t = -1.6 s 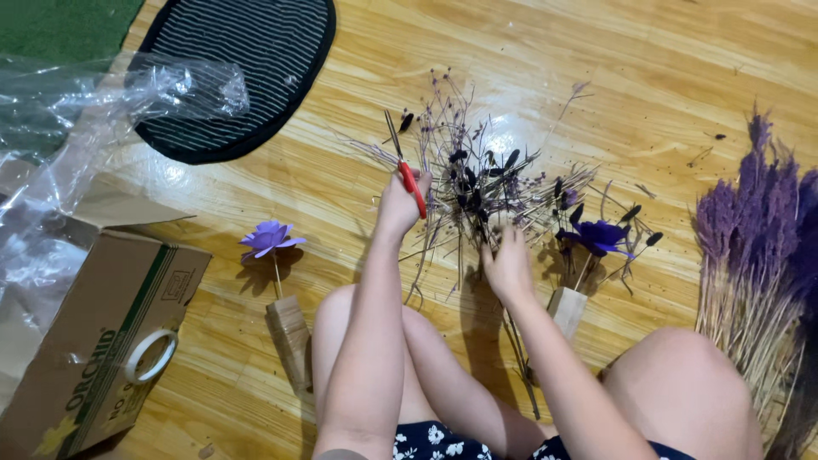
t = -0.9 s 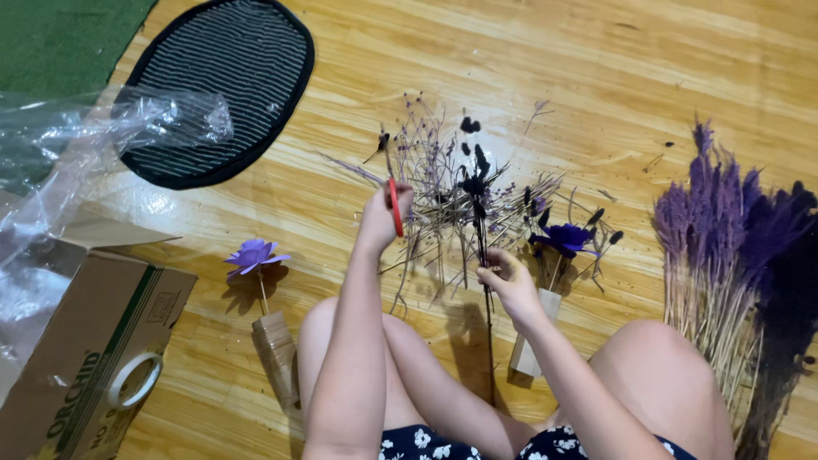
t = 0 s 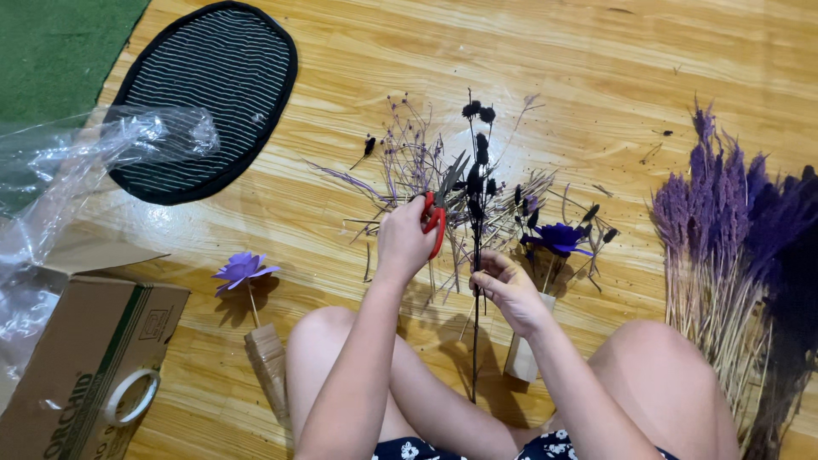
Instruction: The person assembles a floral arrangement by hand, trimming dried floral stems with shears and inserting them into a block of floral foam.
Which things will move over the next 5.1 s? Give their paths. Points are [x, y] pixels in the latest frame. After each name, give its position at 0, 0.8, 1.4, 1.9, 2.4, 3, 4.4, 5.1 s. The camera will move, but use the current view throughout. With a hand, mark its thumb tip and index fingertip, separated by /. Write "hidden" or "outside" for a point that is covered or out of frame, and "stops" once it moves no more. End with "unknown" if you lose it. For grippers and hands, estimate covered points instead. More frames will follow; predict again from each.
red-handled scissors: [437, 208] [443, 215] [442, 214] [445, 218] [418, 208] [426, 216] [461, 244] [471, 255]
long dried stem with black seed heads: [477, 233] [479, 236] [480, 236] [472, 237] [475, 235] [479, 234] [489, 225] [513, 210]
left hand: [440, 223]/[429, 220] [453, 226]/[444, 227] [451, 223]/[441, 225] [462, 226]/[455, 229] [431, 217]/[424, 215] [443, 230]/[442, 233] [479, 260]/[473, 273] [489, 274]/[475, 292]
right hand: [475, 275]/[475, 256] [475, 280]/[470, 259] [474, 280]/[469, 260] [472, 280]/[467, 261] [474, 273]/[475, 254] [471, 269]/[478, 250] [480, 257]/[492, 241] [502, 245]/[516, 231]

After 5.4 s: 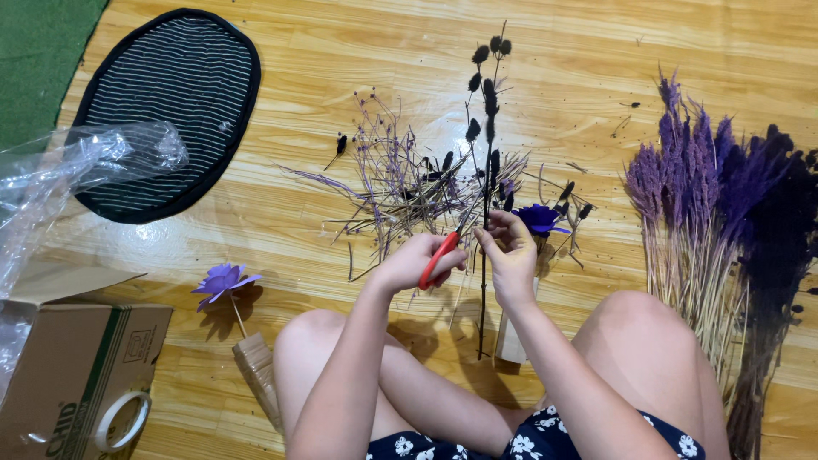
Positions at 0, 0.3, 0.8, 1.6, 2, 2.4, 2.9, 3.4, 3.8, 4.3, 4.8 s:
red-handled scissors: [450, 243] [449, 241] [434, 237] [341, 224] [332, 238] [330, 246] [334, 245] [308, 208] [343, 218] [436, 253] [439, 252]
long dried stem with black seed heads: [487, 194] [488, 193] [479, 195] [413, 235] [399, 248] [394, 255] [397, 256] [423, 242] [452, 233] [480, 210] [482, 213]
left hand: [467, 261]/[458, 276] [464, 260]/[455, 266] [444, 254]/[441, 252] [316, 239]/[322, 223] [307, 252]/[307, 234] [317, 252]/[312, 239] [321, 252]/[315, 245] [307, 224]/[291, 218] [372, 207]/[363, 225] [474, 261]/[458, 249] [476, 260]/[461, 247]
right hand: [477, 229]/[489, 214] [478, 229]/[492, 213] [477, 232]/[487, 215] [424, 261]/[425, 243] [415, 272]/[410, 256] [414, 274]/[406, 261] [412, 273]/[406, 260] [427, 259]/[427, 241] [452, 233]/[452, 222] [481, 215]/[483, 199] [483, 219]/[488, 203]

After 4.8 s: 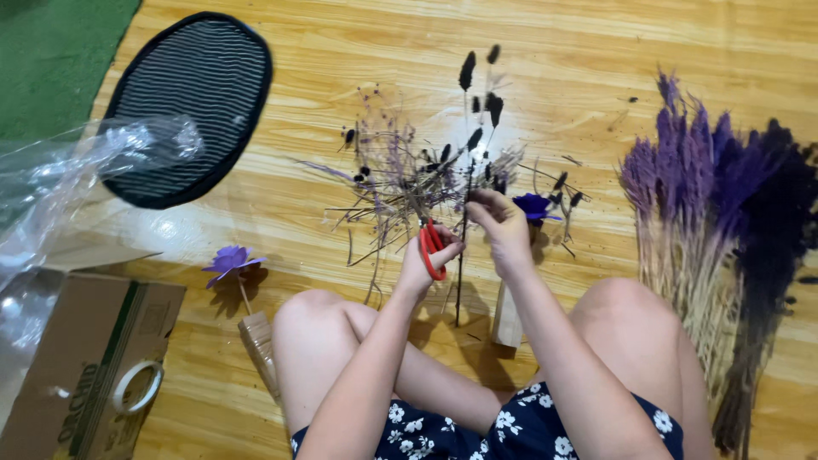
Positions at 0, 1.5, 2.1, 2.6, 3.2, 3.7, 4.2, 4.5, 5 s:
red-handled scissors: [428, 236] [423, 234] [415, 231] [414, 229] [417, 229] [420, 247] [441, 277] [426, 276] [421, 280]
long dried stem with black seed heads: [467, 198] [463, 209] [456, 213] [459, 212] [459, 211] [466, 215] [476, 218] stops
left hand: [463, 244]/[450, 233] [460, 234]/[447, 225] [449, 227]/[436, 220] [452, 227]/[438, 218] [450, 228]/[438, 219] [446, 245]/[438, 241] [445, 294]/[429, 291] [433, 295]/[422, 295] [429, 300]/[416, 302]
right hand: [468, 203]/[472, 189] [460, 217]/[464, 205] [452, 221]/[455, 211] [453, 218]/[453, 207] [468, 211]/[458, 206] [466, 215]/[470, 205] [477, 216]/[479, 208] [481, 213]/[485, 202] [474, 219]/[475, 202]

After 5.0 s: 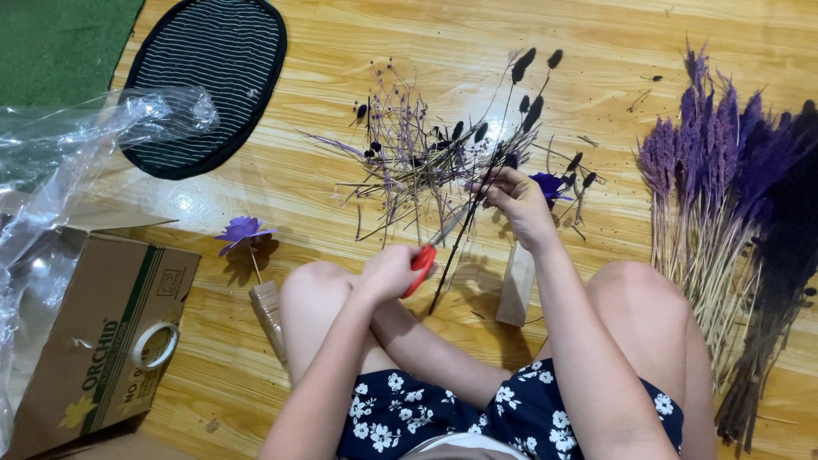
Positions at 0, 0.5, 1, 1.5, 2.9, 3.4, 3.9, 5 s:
red-handled scissors: [427, 253] [420, 241] [419, 245] [434, 270] [451, 280] [461, 281] stops
long dried stem with black seed heads: [483, 189] [483, 193] [479, 203] [484, 212] [493, 215] [490, 222] stops
left hand: [435, 272]/[422, 274] [424, 255]/[415, 250] [419, 257]/[414, 251] [440, 287]/[422, 286] [456, 296]/[441, 297] [469, 299]/[456, 306] [466, 296]/[454, 300] [468, 297]/[456, 299]
right hand: [483, 192]/[484, 175] [483, 200]/[484, 186] [474, 208]/[473, 197] [482, 220]/[482, 208] [492, 220]/[491, 211] [486, 222]/[488, 214] [483, 217]/[484, 213] [481, 224]/[481, 215]

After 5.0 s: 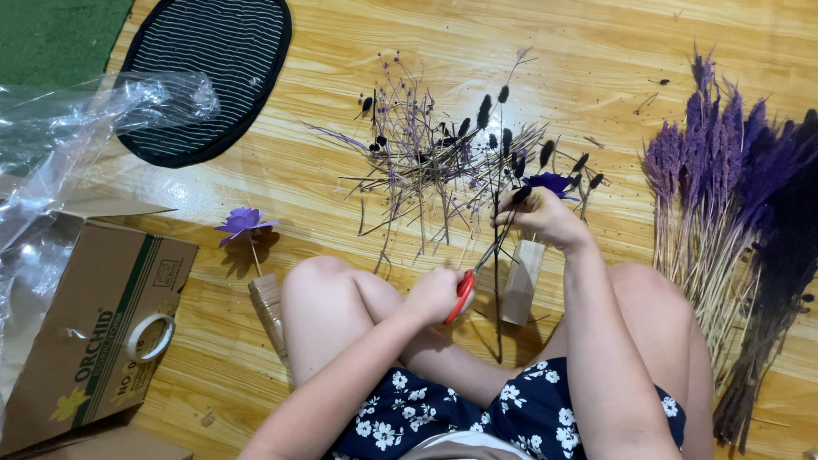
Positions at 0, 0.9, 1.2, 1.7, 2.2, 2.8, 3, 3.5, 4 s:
red-handled scissors: [468, 280] [443, 268] [425, 246] [432, 261] stops
long dried stem with black seed heads: [496, 224] [490, 237] [494, 234] [491, 254] [496, 245] stops
wooden vase with dark blue flower: [528, 254] [528, 254] [528, 254] [528, 254] [533, 254] [563, 235] [536, 230] stops
short sprig with black seed heads: hidden [558, 129] [508, 132] [502, 172] [473, 153] [457, 140] [445, 121] [474, 119] [482, 128]
left hand: [473, 296]/[461, 298] [450, 278]/[434, 287] [419, 257]/[409, 261] [488, 242]/[488, 233] [483, 218]/[480, 213] [476, 205]/[473, 200] [484, 191]/[481, 183] [494, 204]/[502, 188] [507, 201]/[512, 187]
right hand: [492, 223]/[492, 214] [511, 187]/[515, 180] [488, 190]/[487, 183] [493, 226]/[492, 217] [514, 240]/[564, 222] [548, 233]/[607, 214] [517, 232]/[575, 211] [501, 234]/[525, 233] [505, 227]/[535, 212]

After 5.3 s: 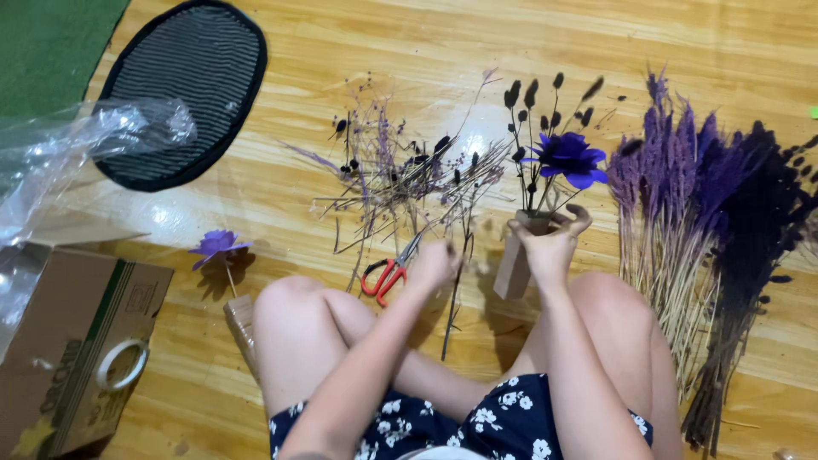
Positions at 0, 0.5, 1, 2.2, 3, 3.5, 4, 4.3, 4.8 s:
red-handled scissors: [394, 268] [394, 268] [394, 268] [401, 271] [436, 245] [448, 239] stops
long dried stem with black seed heads: [461, 264] [465, 252] [467, 233] [473, 227] [476, 219] [478, 212] [475, 220] [473, 214] [469, 217]
wooden vase with dark blue flower: [529, 230] [525, 231] [504, 230] [527, 225] [510, 229] [506, 232] [511, 229] [505, 229] [500, 232]
short sprig with black seed heads: [525, 134] [526, 136] [502, 134] [549, 118] [498, 129] [479, 134] [494, 122] [483, 126] [466, 136]
left hand: [467, 260]/[456, 263] [468, 268]/[455, 273] [468, 244]/[462, 242] [397, 279]/[389, 279] [432, 255]/[417, 232] [435, 241]/[427, 232] [430, 244]/[424, 232] [436, 255]/[424, 229] [433, 252]/[421, 230]
right hand: [512, 227]/[570, 208] [501, 224]/[540, 206] [481, 236]/[496, 213] [501, 229]/[515, 200] [484, 242]/[494, 207] [476, 238]/[490, 220] [481, 238]/[497, 213] [481, 239]/[498, 219] [474, 240]/[492, 223]

